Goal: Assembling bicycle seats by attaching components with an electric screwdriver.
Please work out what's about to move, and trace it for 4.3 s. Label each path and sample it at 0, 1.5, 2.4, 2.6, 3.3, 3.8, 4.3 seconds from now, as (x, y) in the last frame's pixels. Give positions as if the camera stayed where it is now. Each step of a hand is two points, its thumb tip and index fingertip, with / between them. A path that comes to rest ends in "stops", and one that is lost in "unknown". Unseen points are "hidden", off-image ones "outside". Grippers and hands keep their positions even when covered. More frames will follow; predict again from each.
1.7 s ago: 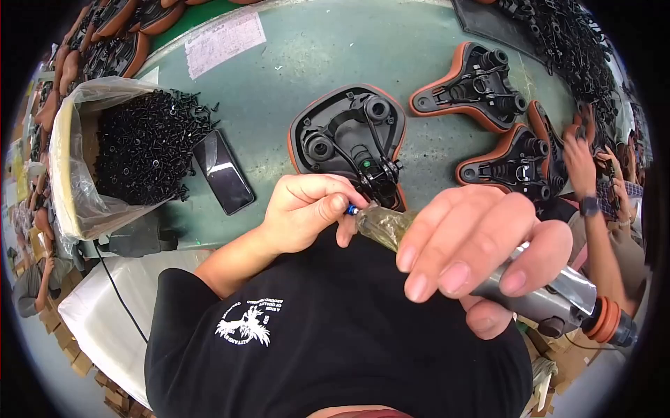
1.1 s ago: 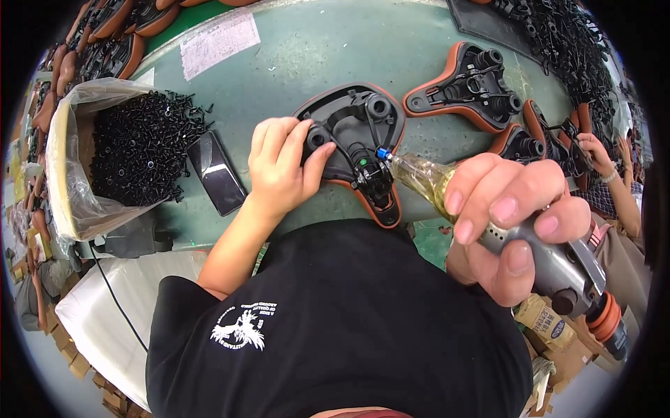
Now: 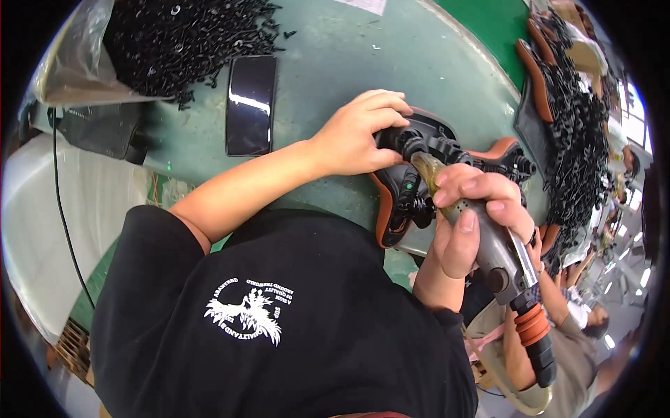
gray powered screwdriver with blue tip and orange collar: (487, 235) (531, 320) (527, 298) (520, 280) (511, 226) (514, 237) (487, 177)
brown bicycle saddle with black base: (414, 167) (439, 194) (411, 184) (407, 185) (402, 189) (503, 8) outside
left hand: (394, 152)/(402, 125) (416, 145)/(419, 144) (414, 167)/(454, 148) (419, 170)/(443, 157) (419, 173)/(442, 159) outside (263, 40)/(255, 27)
right hand: (463, 209)/(500, 211) (519, 333)/(548, 329) (507, 274)/(541, 278) (500, 248)/(528, 251) (487, 191)/(509, 185) (507, 218)/(517, 212) (473, 162)/(479, 157)

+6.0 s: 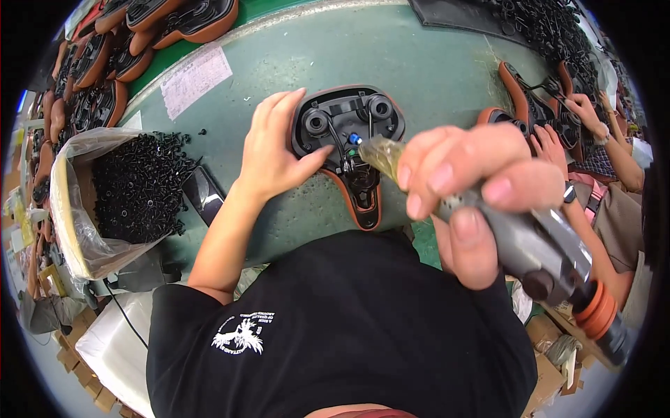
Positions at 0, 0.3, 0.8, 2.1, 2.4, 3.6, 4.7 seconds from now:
gray powered screwdriver with blue tip and orange collar: (497, 219) (493, 205) (405, 140) (519, 254) (538, 255) (435, 139) (397, 121)
brown bicycle saddle with black base: (350, 141) (353, 145) (348, 146) (357, 146) (357, 146) (356, 177) outside
brown bicycle saddle with black base: hidden hidden hidden (428, 39) (428, 39) (428, 39) (336, 87)
left hand: (321, 138)/(309, 98) (322, 134)/(309, 104) (332, 132)/(324, 113) (351, 193)/(369, 179) (378, 197)/(394, 183) (364, 148)/(371, 121) (194, 140)/(188, 135)
right hand: (457, 219)/(500, 193) (461, 192)/(496, 164) (340, 130)/(347, 95) (511, 286)/(550, 265) (513, 269)/(551, 246) (385, 129)/(386, 98) (376, 138)/(377, 120)

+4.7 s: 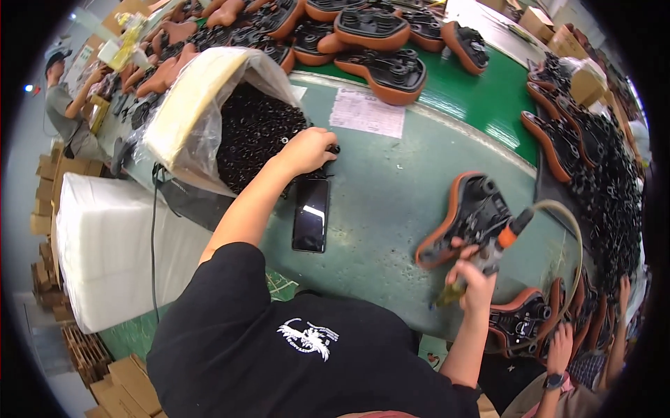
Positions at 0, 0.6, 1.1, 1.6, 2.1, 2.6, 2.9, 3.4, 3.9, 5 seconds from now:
gray powered screwdriver with blue tip and orange collar: (479, 263) (510, 358) (512, 361) (500, 307) (466, 266) (507, 329) (522, 357) (527, 376) (533, 330) (544, 326)
brown bicycle saddle with black base: (467, 217) (447, 258) (447, 258) (441, 260) (439, 266) (439, 269) (439, 269) (439, 269) (436, 273) (456, 133)
small black screw: hidden (418, 288) (441, 294) (453, 247) hidden hidden hidden hidden hidden hidden
left hand: (330, 155)/(328, 148) (408, 288)/(421, 281) (420, 295)/(431, 289) (434, 247)/(433, 228) (442, 252)/(439, 230) (342, 150)/(338, 141) (415, 200)/(423, 203) (450, 298)/(456, 305) (445, 259)/(474, 247) (449, 106)/(442, 92)
right hand: (460, 265)/(468, 254) (505, 377)/(533, 357) (480, 369)/(514, 358) (472, 284)/(497, 274) (434, 242)/(442, 240) (490, 325)/(517, 317) (512, 365)/(539, 352) (505, 380)/(533, 374) (516, 303)/(537, 298) (538, 301)/(557, 293)

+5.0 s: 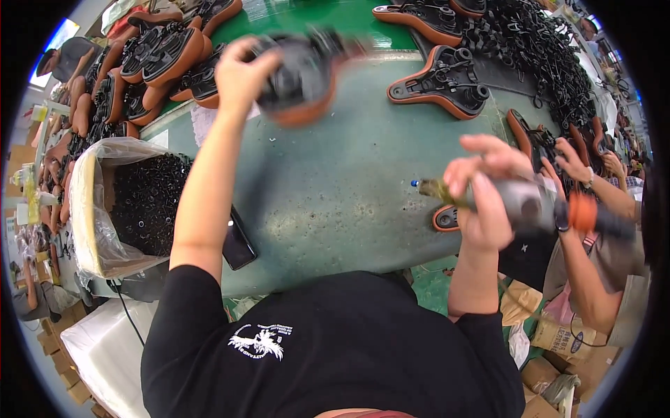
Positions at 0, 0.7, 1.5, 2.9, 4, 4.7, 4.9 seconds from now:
gray powered screwdriver with blue tip and orange collar: (502, 201) (421, 121) (473, 255) (461, 240) (386, 214) (499, 276) (502, 277)
brown bicycle saddle with black base: (298, 73) (253, 18) hidden hidden hidden hidden hidden
brown bicycle saddle with black base: (444, 84) (406, 98) (367, 191) (369, 190) (372, 200) (378, 186) (378, 186)
small black screw: hidden hidden (315, 193) (367, 181) hidden hidden hidden
left hand: (275, 56)/(265, 48) (214, 167)/(208, 162) (301, 183)/(316, 181) (353, 181)/(339, 148) (343, 209)/(335, 177) (378, 222)/(391, 215) (388, 227)/(399, 216)
right hand: (475, 177)/(495, 155) (397, 122)/(401, 120) (469, 274)/(501, 236) (428, 229)/(451, 207) (356, 222)/(357, 189) (494, 304)/(521, 280) (491, 304)/(519, 283)

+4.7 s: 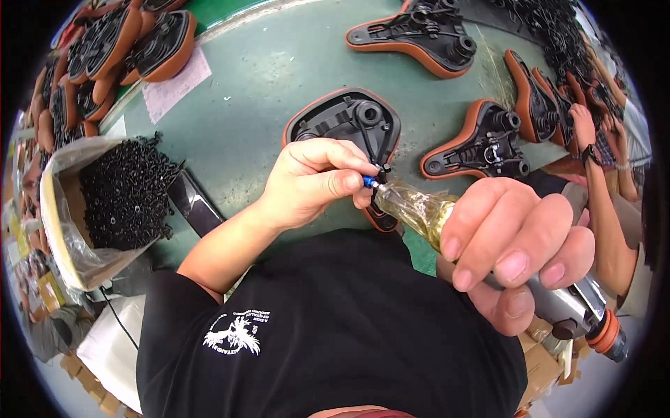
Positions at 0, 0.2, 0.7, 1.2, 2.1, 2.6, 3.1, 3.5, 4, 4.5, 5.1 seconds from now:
gray powered screwdriver with blue tip and orange collar: (513, 270) (517, 267) (526, 221) (409, 130) (468, 93) (372, 74) (436, 175) (466, 205) (479, 277) (484, 265) (476, 222)
brown bicycle saddle with black base: (348, 136) (348, 136) (353, 150) (345, 161) outside outside outside outside hidden hidden hidden
brown bicycle saddle with black base: (421, 38) (421, 38) (421, 38) (421, 38) (421, 38) (380, 52) (346, 136) (346, 136) (346, 136) (346, 136) (341, 142)
small black screw: hidden hidden hidden hidden hidden hidden hidden hidden (319, 193) (324, 162) (320, 149)
left hand: (349, 180)/(366, 169) (364, 184)/(378, 169) (348, 129)/(372, 91) (359, 134)/(372, 108) (199, 10)/(192, 0) (172, 142)/(164, 136) (164, 162)/(158, 158) (181, 141)/(180, 140) (321, 206)/(326, 187) (327, 155)/(312, 106) (315, 129)/(304, 95)
right hand: (503, 305)/(544, 282) (499, 300)/(538, 281) (474, 189)/(519, 172) (358, 139)/(377, 101) (434, 81)/(444, 72) (342, 82)/(347, 76) (412, 199)/(405, 175) (399, 230)/(416, 190) (450, 297)/(492, 256) (445, 286)/(490, 268) (439, 220)/(474, 182)

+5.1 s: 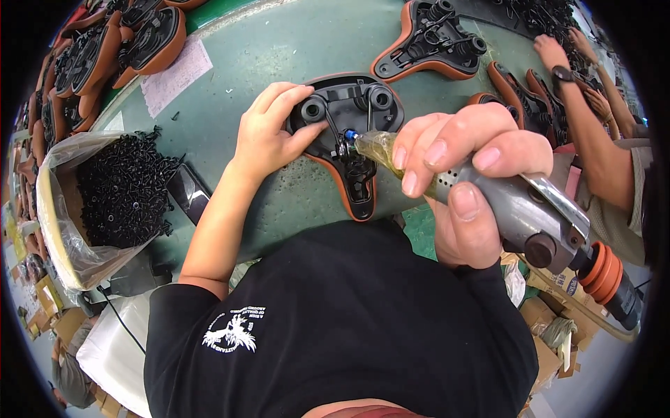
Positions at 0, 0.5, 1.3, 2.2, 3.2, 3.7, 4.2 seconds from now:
gray powered screwdriver with blue tip and orange collar: (492, 201) (482, 191) (353, 105) (517, 218) (529, 227) (467, 170) (448, 149)
brown bicycle saddle with black base: (347, 134) (346, 135) (324, 149) (324, 142) (367, 142) (353, 154) (352, 161)
small black screw: (342, 133) (323, 125) hidden hidden hidden hidden hidden
left hand: (319, 123)/(309, 88) (329, 119)/(311, 93) (334, 115)/(318, 95) (262, 97)/(266, 82) (355, 123)/(377, 74) (360, 131)/(374, 109) (362, 139)/(370, 116)
right hand: (457, 201)/(490, 163) (439, 177)/(474, 134) (292, 105)/(296, 102) (497, 226)/(546, 189) (491, 218)/(536, 192) (408, 142)/(422, 124) (389, 129)/(401, 121)

